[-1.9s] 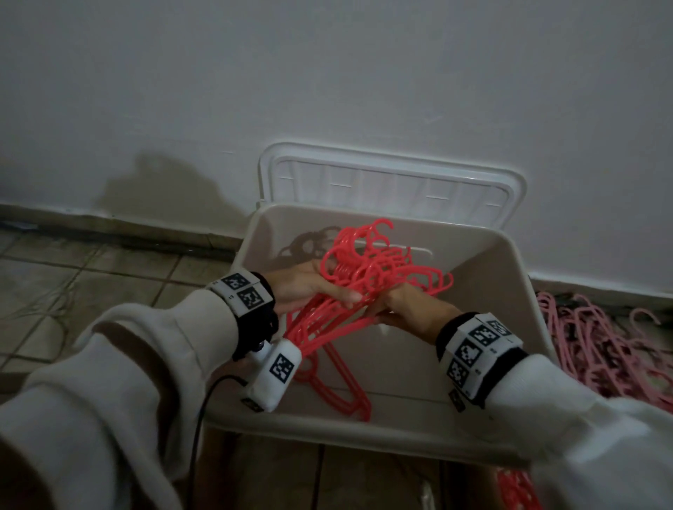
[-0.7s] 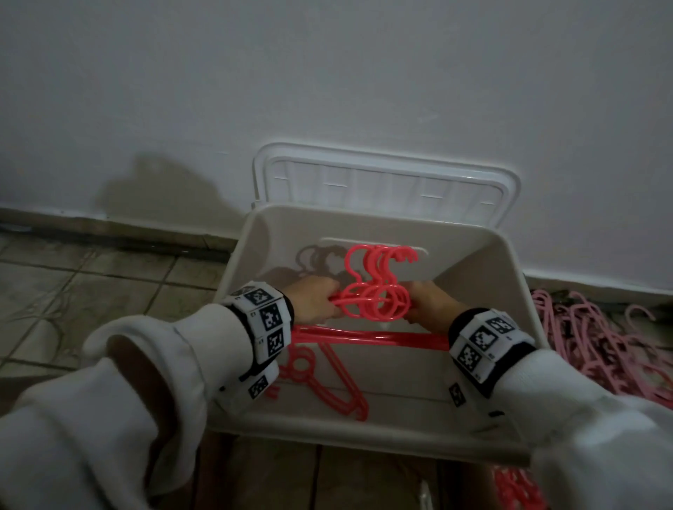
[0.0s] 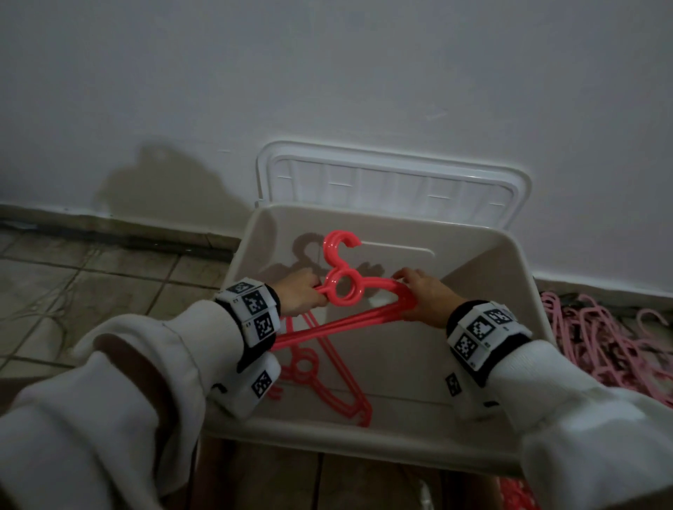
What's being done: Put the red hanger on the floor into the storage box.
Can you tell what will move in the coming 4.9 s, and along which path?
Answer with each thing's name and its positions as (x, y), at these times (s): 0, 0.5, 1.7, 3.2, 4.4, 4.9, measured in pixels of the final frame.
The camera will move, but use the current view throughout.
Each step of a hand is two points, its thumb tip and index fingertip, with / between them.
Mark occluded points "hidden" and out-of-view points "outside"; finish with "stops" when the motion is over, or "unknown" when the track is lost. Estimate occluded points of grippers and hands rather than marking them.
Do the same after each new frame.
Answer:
stack of red hangers: (343, 300) (323, 297) (323, 287) (367, 280) (376, 320) (384, 328)
single red hanger: (326, 371) (326, 371) (368, 342) (364, 324) hidden hidden
left hand: (324, 302)/(320, 304) (341, 294)/(316, 292) (327, 279)/(313, 281) (380, 293)/(368, 285) (341, 323)/(358, 307) (342, 314)/(351, 317)
right hand: (396, 315)/(395, 277) (381, 330)/(385, 317) (377, 321)/(377, 338) (398, 341)/(389, 335) (398, 320)/(391, 311) (416, 332)/(404, 332)

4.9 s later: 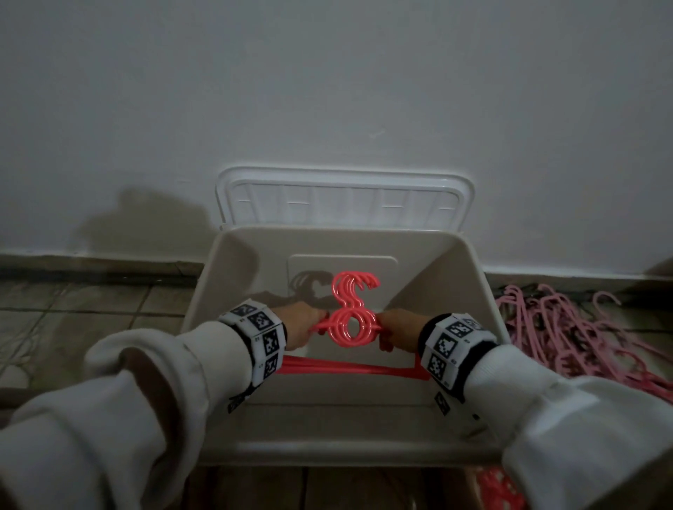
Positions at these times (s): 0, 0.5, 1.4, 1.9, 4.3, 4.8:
stack of red hangers: (352, 336) (372, 342) (376, 329) (387, 334) (376, 336) (376, 336)
left hand: (309, 327)/(320, 329) (343, 321)/(345, 325) (343, 322)/(333, 331) (364, 338)/(357, 345) outside/(535, 495) outside
right hand: (383, 337)/(373, 339) (386, 361)/(388, 352) (400, 332)/(402, 334) (369, 388)/(374, 383) unknown

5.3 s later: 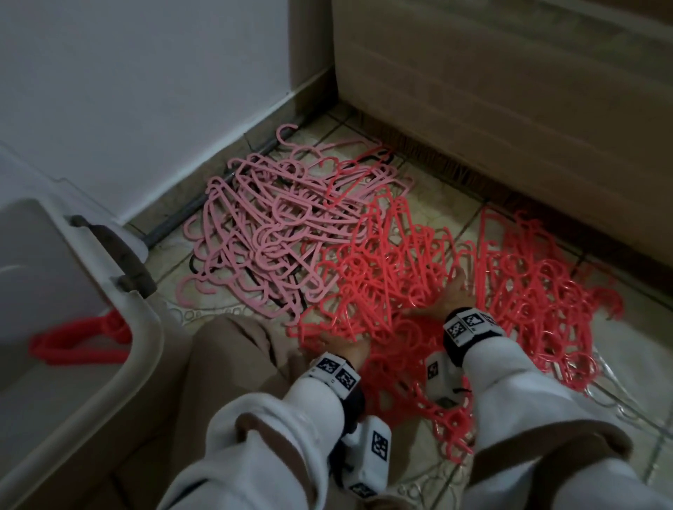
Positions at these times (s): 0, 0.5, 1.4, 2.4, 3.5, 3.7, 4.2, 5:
tangled bunch of red hangers: (384, 276) (389, 280) (391, 289) (377, 295) (340, 246) (317, 208) (318, 224) (246, 184)
left hand: (378, 333)/(333, 341) (370, 332)/(369, 336) (402, 330)/(380, 342) (355, 327)/(350, 321) (308, 258)/(291, 243) (270, 213)/(261, 171) (278, 247)/(260, 218) (183, 187)/(188, 163)
right hand: (403, 312)/(462, 271) (419, 298)/(440, 295) (427, 327)/(425, 307) (417, 323)/(404, 306) (379, 272)/(364, 252) (357, 228)/(345, 200) (356, 249)/(337, 207) (269, 184)/(247, 153)

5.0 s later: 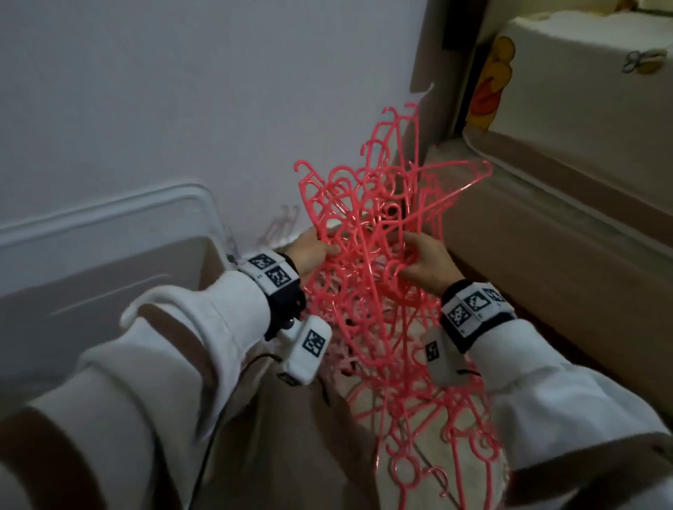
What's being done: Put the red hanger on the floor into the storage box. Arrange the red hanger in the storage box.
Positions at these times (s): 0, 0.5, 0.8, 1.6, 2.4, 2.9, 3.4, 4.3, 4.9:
tangled bunch of red hangers: (373, 263) (198, 281) (144, 317) (237, 331) (254, 336) (268, 322) (250, 318) (275, 318) (208, 334)
red plastic hanger: hidden hidden hidden hidden hidden hidden hidden (264, 288) (227, 251)
left hand: (334, 254)/(346, 243) (148, 276)/(152, 263) (86, 310)/(83, 307) (230, 294)/(242, 282) (266, 316)/(271, 287) (243, 294)/(240, 288) (217, 279)/(220, 274) (212, 269)/(218, 268) (139, 243)/(146, 249)
right hand: (387, 266)/(379, 246) (207, 273)/(218, 264) (170, 318)/(177, 277) (239, 266)/(247, 276) (231, 202)/(222, 193) (274, 249)/(265, 245) (261, 287)/(269, 299) (315, 264)/(317, 279) (290, 262)/(300, 281)

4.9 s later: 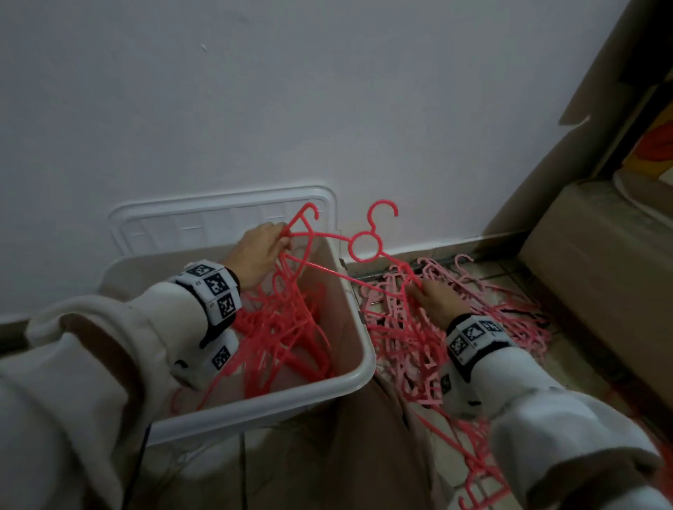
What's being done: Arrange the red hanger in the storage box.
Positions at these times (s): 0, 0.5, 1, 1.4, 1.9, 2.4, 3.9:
tangled bunch of red hangers: (321, 331) (262, 323) (244, 331) (311, 324) (313, 325) (319, 329) (246, 334)
red plastic hanger: (352, 258) (259, 199) (257, 273) (300, 267) (303, 267) (300, 265) (236, 269)
left hand: (284, 236)/(286, 241) (192, 222)/(193, 226) (118, 251)/(130, 235) (312, 270)/(324, 259) (333, 282)/(336, 273) (332, 266)/(333, 262) (180, 279)/(180, 289)
right hand: (406, 281)/(412, 303) (333, 188)/(333, 202) (255, 287)/(247, 282) (368, 284)/(367, 265) (355, 297)/(353, 289) (374, 302)/(372, 299) (257, 269)/(245, 272)

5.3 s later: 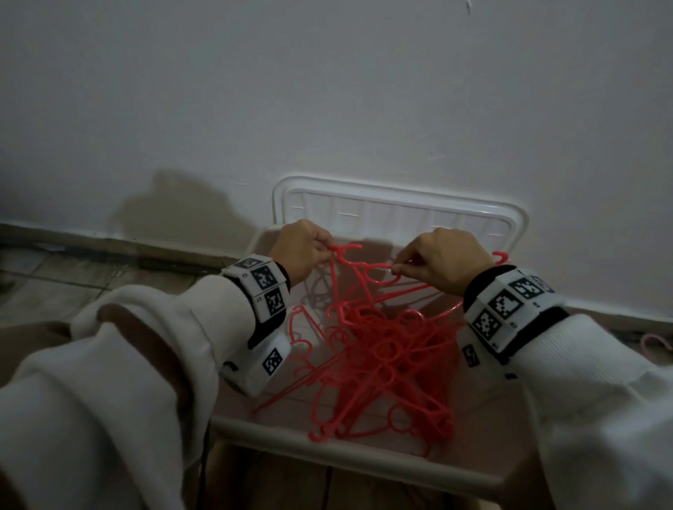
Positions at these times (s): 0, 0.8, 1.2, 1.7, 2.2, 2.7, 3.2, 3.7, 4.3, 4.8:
red plastic hanger: (405, 276) (382, 281) (384, 275) (401, 258) (403, 265) (424, 275) (452, 277) (452, 286) (443, 291) (374, 300)
red plastic hanger: hidden hidden (333, 295) (324, 315) (319, 315) (335, 311) (335, 312) (328, 288) (291, 274) (357, 308)
left hand: (333, 254)/(337, 249) (305, 290)/(308, 284) (316, 271)/(310, 278) (292, 281)/(307, 296) (299, 286)/(335, 268) (330, 280)/(343, 283) (339, 300)/(329, 299) (320, 256)/(305, 265) (266, 252)/(258, 275) (375, 325)/(378, 320)
right hand: (387, 266)/(394, 264) (390, 269)/(392, 273) (388, 263)/(384, 252) (409, 243)/(400, 234) (396, 246)/(396, 244) (416, 265)/(418, 261) (458, 251)/(462, 249) (452, 260)/(458, 259) (448, 279)/(438, 278) (368, 282)/(370, 300)

